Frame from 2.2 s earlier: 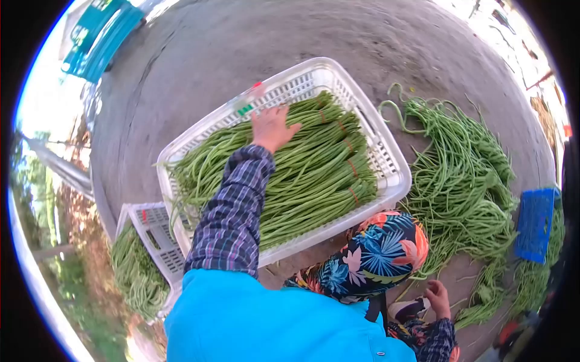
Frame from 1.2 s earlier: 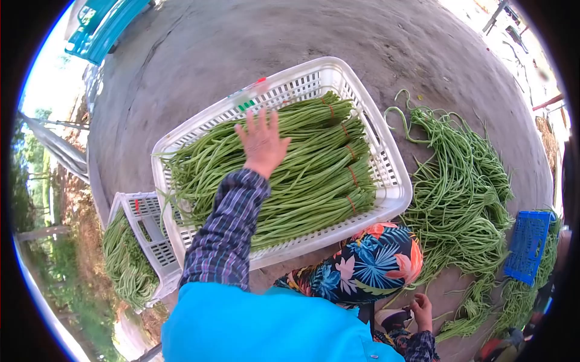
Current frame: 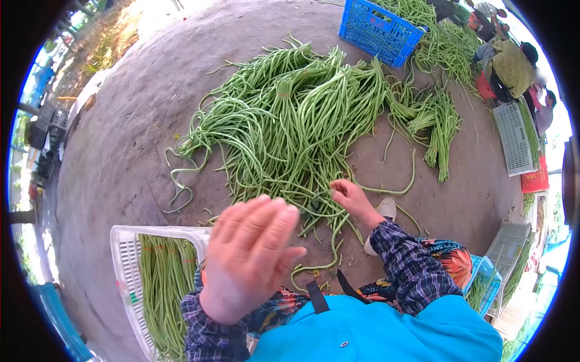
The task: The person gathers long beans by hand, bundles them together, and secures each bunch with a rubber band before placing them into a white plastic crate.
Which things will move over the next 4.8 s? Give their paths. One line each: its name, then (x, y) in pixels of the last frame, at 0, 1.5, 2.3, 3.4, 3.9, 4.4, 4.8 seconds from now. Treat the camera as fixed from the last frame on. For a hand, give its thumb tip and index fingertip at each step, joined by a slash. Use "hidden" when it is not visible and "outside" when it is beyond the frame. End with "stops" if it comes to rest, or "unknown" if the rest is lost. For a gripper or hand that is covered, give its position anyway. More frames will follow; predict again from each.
rubber-banded bunch of long beans: (287, 125) (358, 106) (390, 194) (347, 153) (295, 147) (320, 144) (375, 153)
single long bean: hidden hidden hidden hidden hidden (434, 143) (391, 134)
left hand: (303, 251)/(288, 208) (264, 234)/(254, 199) (391, 213)/(400, 161) (365, 154)/(356, 127) (274, 115)/(295, 110) (276, 113)/(313, 104) (337, 125)/(370, 117)
right hand: (331, 195)/(331, 188) (393, 75)/(377, 36) (452, 117)/(371, 80) (385, 126)/(373, 108) (354, 181)/(346, 167) (417, 132)/(406, 124) (365, 145)/(371, 114)

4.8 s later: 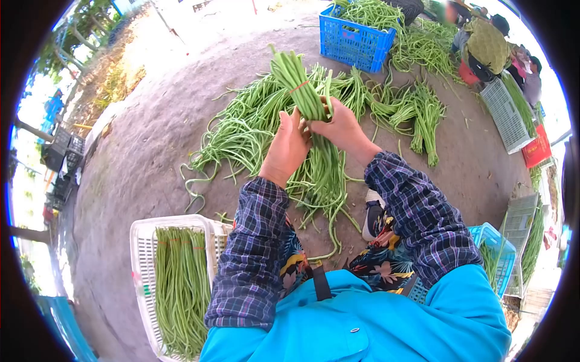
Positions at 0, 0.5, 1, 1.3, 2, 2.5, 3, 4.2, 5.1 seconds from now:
rubber-banded bunch of long beans: (317, 127) (320, 120) (322, 126) (321, 122) (352, 99) (321, 117) (314, 131) (281, 106) (249, 123)
single long bean: (330, 113) (350, 105) (352, 106) (347, 107) (357, 105) (365, 104) hidden hidden hidden
left hand: (280, 110)/(310, 104) (326, 128)/(314, 108) (310, 126)/(316, 115) (321, 129)/(314, 112) (329, 154)/(326, 129) (340, 137)/(317, 103) (307, 123)/(328, 126) (289, 126)/(285, 102) (245, 117)/(252, 108)
right hand: (308, 123)/(315, 103) (331, 102)/(328, 105) (337, 105)/(328, 101) (325, 115)/(322, 104) (372, 72)/(364, 67) (348, 93)/(341, 83) unknown

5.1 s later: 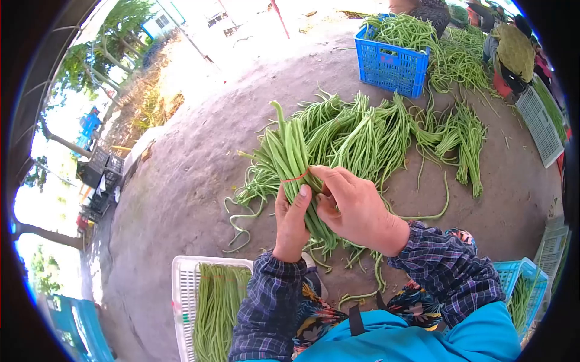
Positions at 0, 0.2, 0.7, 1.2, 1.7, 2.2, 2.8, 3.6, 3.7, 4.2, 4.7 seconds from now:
rubber-banded bunch of long beans: (304, 195) (302, 196) (306, 192) (317, 194) (312, 191) (320, 194) (329, 179) (338, 184) (334, 185) (334, 186) (342, 179)
left hand: (300, 187)/(305, 171) (283, 184)/(302, 176) (281, 175)/(308, 164) (291, 175)/(318, 166) (280, 170)/(313, 167) (289, 171)/(316, 157) (297, 163)/(322, 153) (326, 166)/(330, 155) (316, 164)/(327, 155) (305, 161)/(322, 153) (333, 167)/(333, 151)
right hand: (325, 200)/(317, 170) (321, 212)/(309, 178) (325, 210)/(323, 188) (335, 199)/(336, 186) (332, 219)/(332, 204) (339, 196)/(332, 179) (339, 211)/(339, 192) (356, 188)/(354, 171) (352, 195)/(348, 177) (363, 196)/(357, 179) (347, 189)/(355, 180)

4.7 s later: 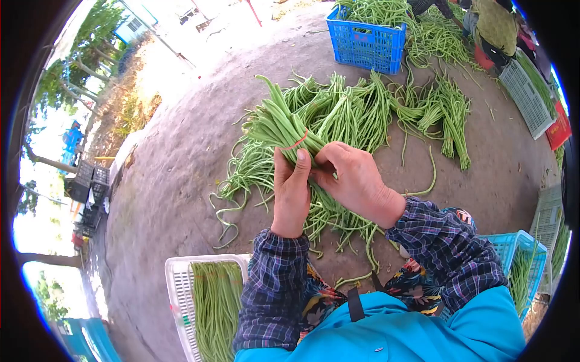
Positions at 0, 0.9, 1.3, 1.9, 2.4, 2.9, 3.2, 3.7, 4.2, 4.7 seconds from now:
left hand: (299, 151)/(299, 134) (284, 148)/(300, 136) (289, 147)/(302, 133) (297, 153)/(301, 136) (286, 153)/(306, 138) (288, 153)/(291, 134) (295, 162)/(300, 137) (308, 168)/(301, 140) (309, 158)/(297, 135) (295, 153)/(289, 136)
right hand: (317, 172)/(325, 162) (333, 178)/(333, 168) (324, 176)/(327, 159) (322, 174)/(321, 162) (329, 188)/(332, 176) (336, 167)/(340, 147) (321, 182)/(323, 150) (329, 173)/(326, 148) (335, 168)/(336, 158) (337, 175)/(322, 157)

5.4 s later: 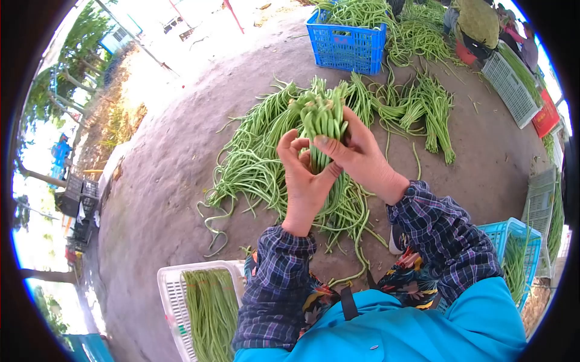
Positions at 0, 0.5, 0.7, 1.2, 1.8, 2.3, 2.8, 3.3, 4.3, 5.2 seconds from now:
rubber-banded bunch of long beans: (326, 149) (324, 165) (305, 164) (308, 158) (299, 160) (323, 171) (338, 170) (345, 177) (294, 181) (283, 175)
left hand: (341, 159)/(303, 132) (350, 178)/(337, 151) (317, 156)/(315, 142) (285, 144)/(311, 130) (275, 146)/(301, 133) (345, 187)/(340, 154) (353, 182)/(336, 158) (363, 193)/(361, 172) (262, 163)/(281, 155) (272, 166)/(277, 152)
right hand: (319, 137)/(319, 110) (332, 117)/(313, 110) (337, 117)/(339, 99) (317, 158)/(317, 143) (305, 162)/(309, 147) (308, 168)/(308, 143) (323, 141)/(328, 112) (334, 157)/(323, 150) (311, 179)/(298, 147) (303, 176)/(302, 172)

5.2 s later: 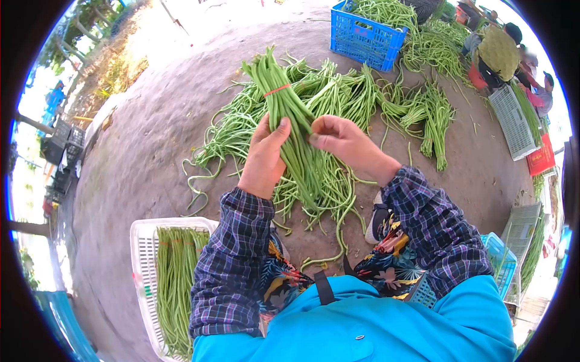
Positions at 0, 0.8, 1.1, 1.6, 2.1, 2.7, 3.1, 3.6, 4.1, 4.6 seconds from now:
rubber-banded bunch of long beans: (293, 131) (270, 134) (273, 132) (345, 132) (343, 128) (364, 141) (344, 135) (340, 124) (342, 124) (355, 135)
single thin long bean: (308, 129) (338, 90) hidden hidden hidden hidden hidden hidden hidden hidden
left hand: (284, 119)/(290, 108) (251, 117)/(255, 110) (260, 117)/(266, 111) (330, 130)/(332, 119) (363, 154)/(332, 100) (370, 175)/(372, 153) (358, 159)/(359, 136) (357, 150)/(353, 127) (357, 152)/(351, 129) (367, 166)/(366, 142)
right hand: (312, 136)/(311, 133) (380, 88)/(361, 88) (357, 108)/(354, 110) (341, 111)/(326, 93) (342, 91)/(338, 81) (364, 99)/(368, 64) (396, 71)/(386, 60) (355, 104)/(355, 82) (355, 104)/(368, 97) (383, 103)/(392, 100)

